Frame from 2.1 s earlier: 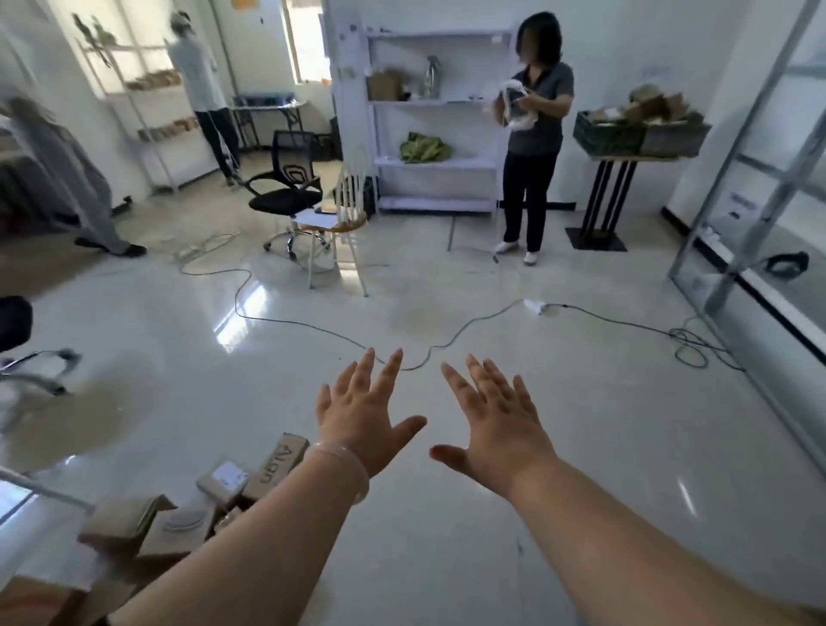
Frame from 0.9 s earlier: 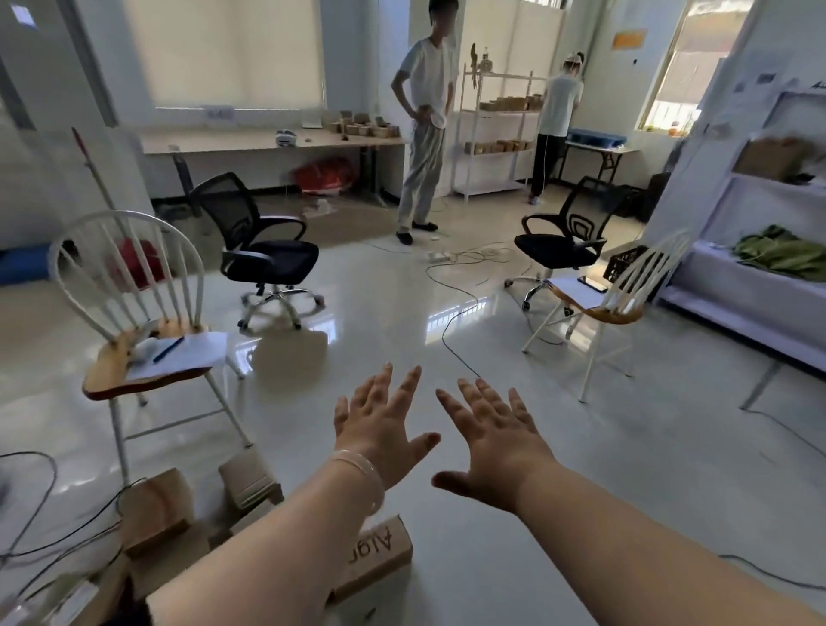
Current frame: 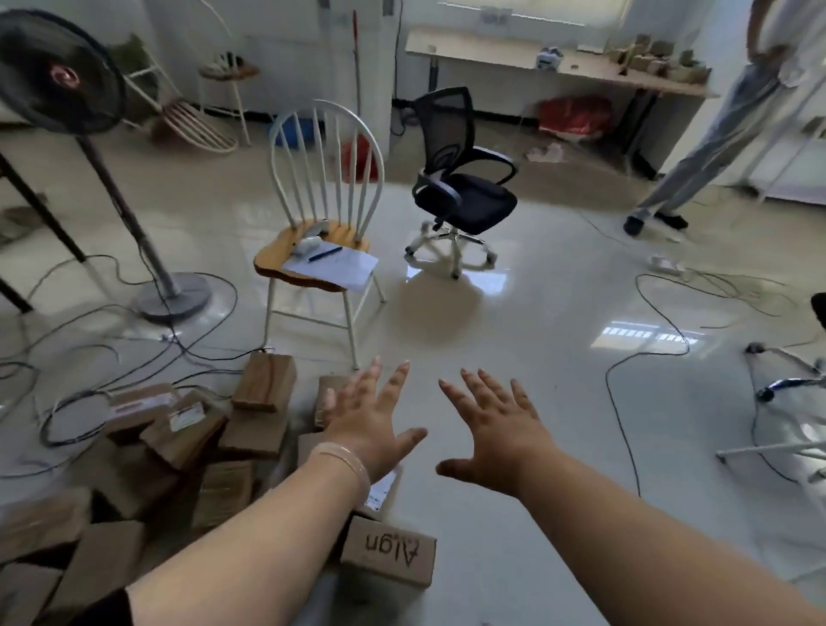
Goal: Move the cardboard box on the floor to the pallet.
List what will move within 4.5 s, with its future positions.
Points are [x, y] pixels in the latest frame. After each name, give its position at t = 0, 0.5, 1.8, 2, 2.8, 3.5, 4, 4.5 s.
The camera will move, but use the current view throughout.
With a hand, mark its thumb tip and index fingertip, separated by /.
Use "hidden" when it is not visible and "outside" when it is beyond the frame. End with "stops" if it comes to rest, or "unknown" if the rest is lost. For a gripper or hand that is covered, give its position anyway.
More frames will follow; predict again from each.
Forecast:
long brown Algn cardboard box: [388, 551] [388, 551] [388, 551] [388, 551] [378, 569] outside hidden hidden
left hand: [421, 420]/[402, 355] [406, 409]/[368, 356] [397, 517]/[350, 520] [397, 533]/[360, 535] [396, 575]/[357, 579] outside unknown
right hand: [435, 456]/[445, 371] [429, 425]/[409, 346] [409, 477]/[373, 455] [402, 515]/[371, 497] [399, 569]/[359, 549] outside unknown

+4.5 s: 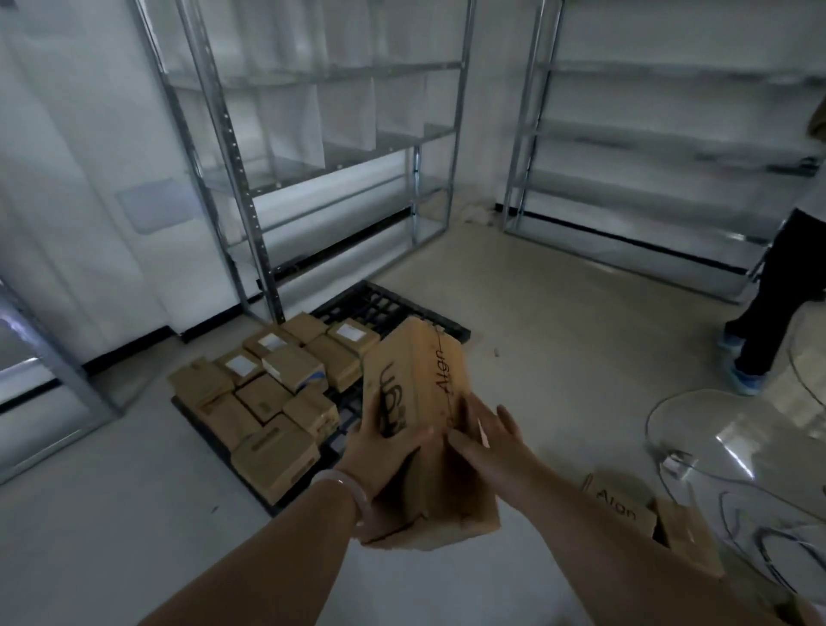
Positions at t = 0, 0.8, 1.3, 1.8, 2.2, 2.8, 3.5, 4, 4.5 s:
long brown Algn cardboard box: [423, 432] [380, 299] [392, 253] [382, 231] [363, 227] [343, 249] [323, 300] [325, 310] [325, 278]
left hand: [436, 429]/[389, 386] [384, 311]/[362, 277] [400, 266]/[372, 240] [392, 241]/[363, 225] [373, 240]/[349, 227] [356, 261]/[331, 252] [332, 309]/[314, 301] [334, 321]/[320, 313] [328, 297]/[309, 287]
right hand: [447, 426]/[465, 387] [378, 304]/[390, 275] [390, 257]/[393, 234] [382, 235]/[378, 219] [365, 235]/[363, 216] [347, 257]/[341, 243] [327, 305]/[322, 293] [330, 319]/[325, 306] [337, 296]/[320, 284]

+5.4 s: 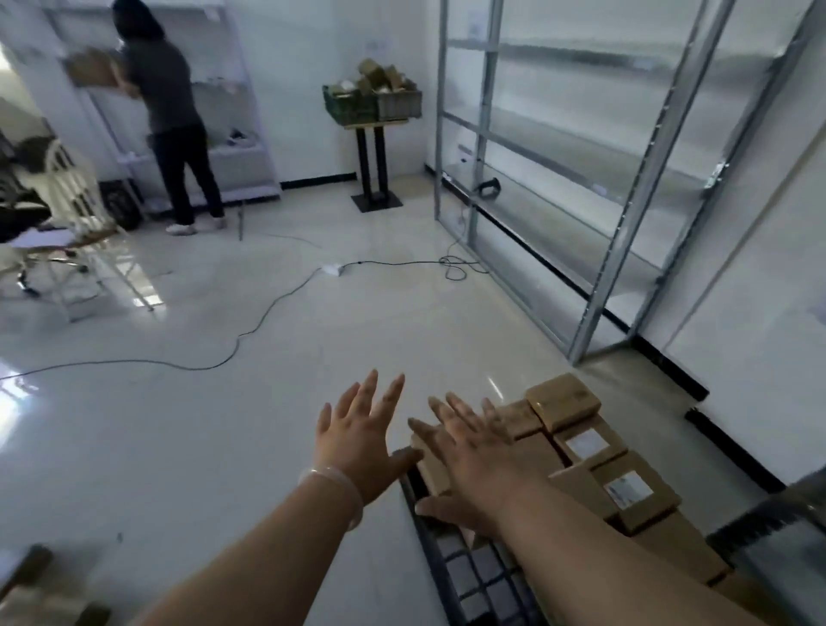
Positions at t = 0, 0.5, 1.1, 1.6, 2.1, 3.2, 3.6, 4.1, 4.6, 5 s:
left hand: [422, 440]/[395, 367] [79, 410]/[25, 349] outside outside outside outside outside outside outside outside
right hand: [412, 494]/[409, 408] [49, 457]/[50, 381] outside outside outside outside outside outside outside outside

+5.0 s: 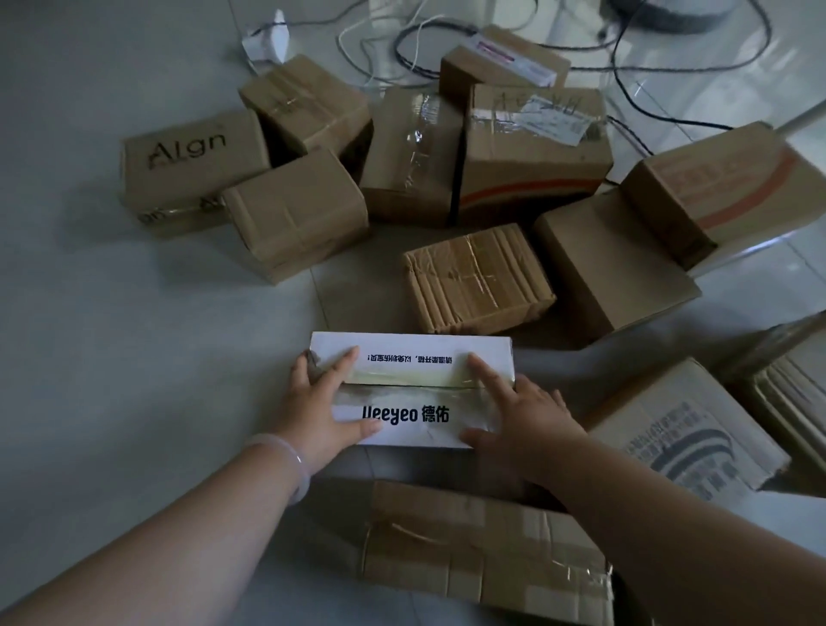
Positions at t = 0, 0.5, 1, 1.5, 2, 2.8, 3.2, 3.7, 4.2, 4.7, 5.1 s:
white Deeyeo box: [410, 388] hidden hidden hidden hidden hidden hidden hidden outside outside outside

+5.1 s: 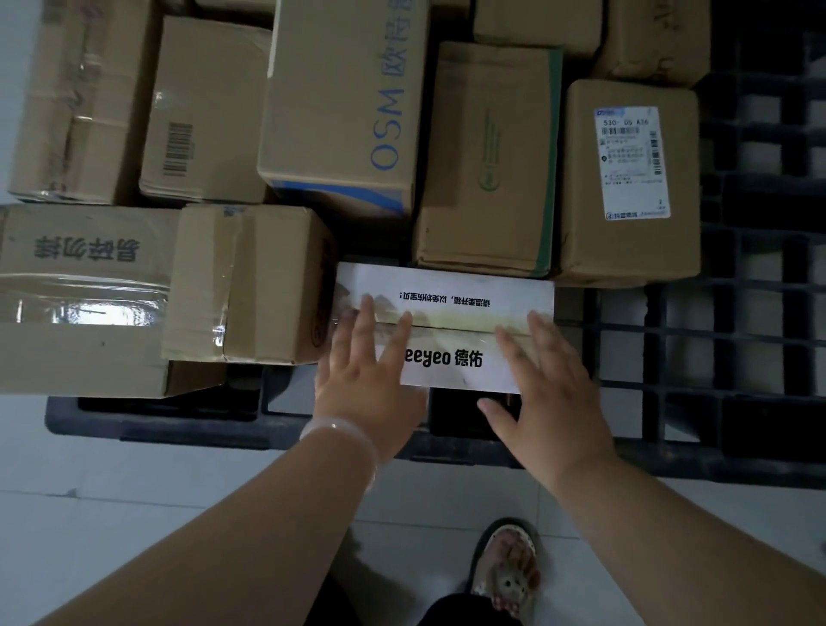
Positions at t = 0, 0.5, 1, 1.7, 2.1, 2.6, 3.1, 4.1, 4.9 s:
white Deeyeo box: [445, 327] [399, 367] stops
left hand: [423, 380]/[404, 303] [424, 401]/[400, 309] unknown
right hand: [479, 397]/[499, 322] [448, 417]/[469, 323] unknown

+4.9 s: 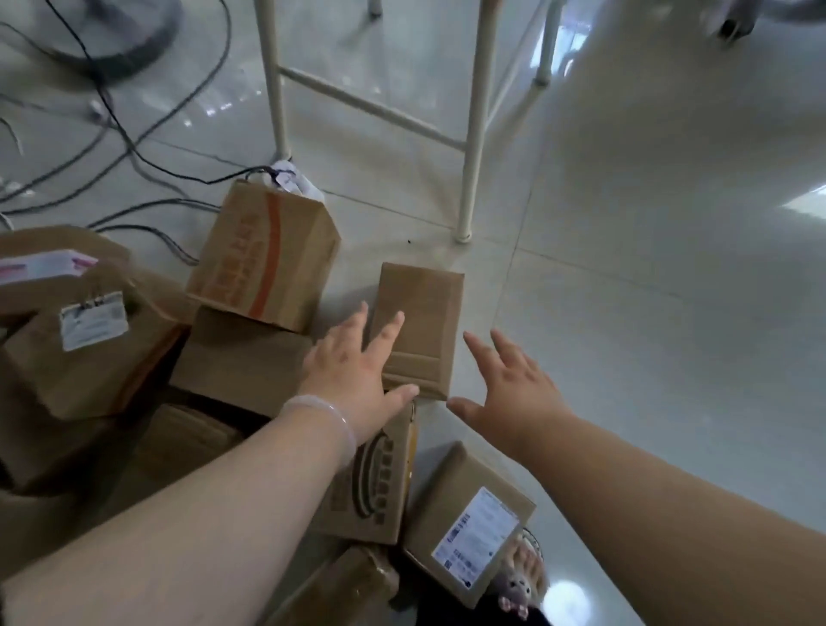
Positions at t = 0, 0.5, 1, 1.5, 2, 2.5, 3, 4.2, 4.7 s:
creased brown cardboard box with shipping label: [416, 329] [417, 322] [318, 269] hidden hidden hidden hidden hidden hidden
left hand: [413, 378]/[395, 304] [413, 363]/[397, 313] [315, 376]/[255, 239] unknown
right hand: [444, 391]/[469, 321] [415, 358]/[440, 308] [330, 357]/[381, 206] unknown

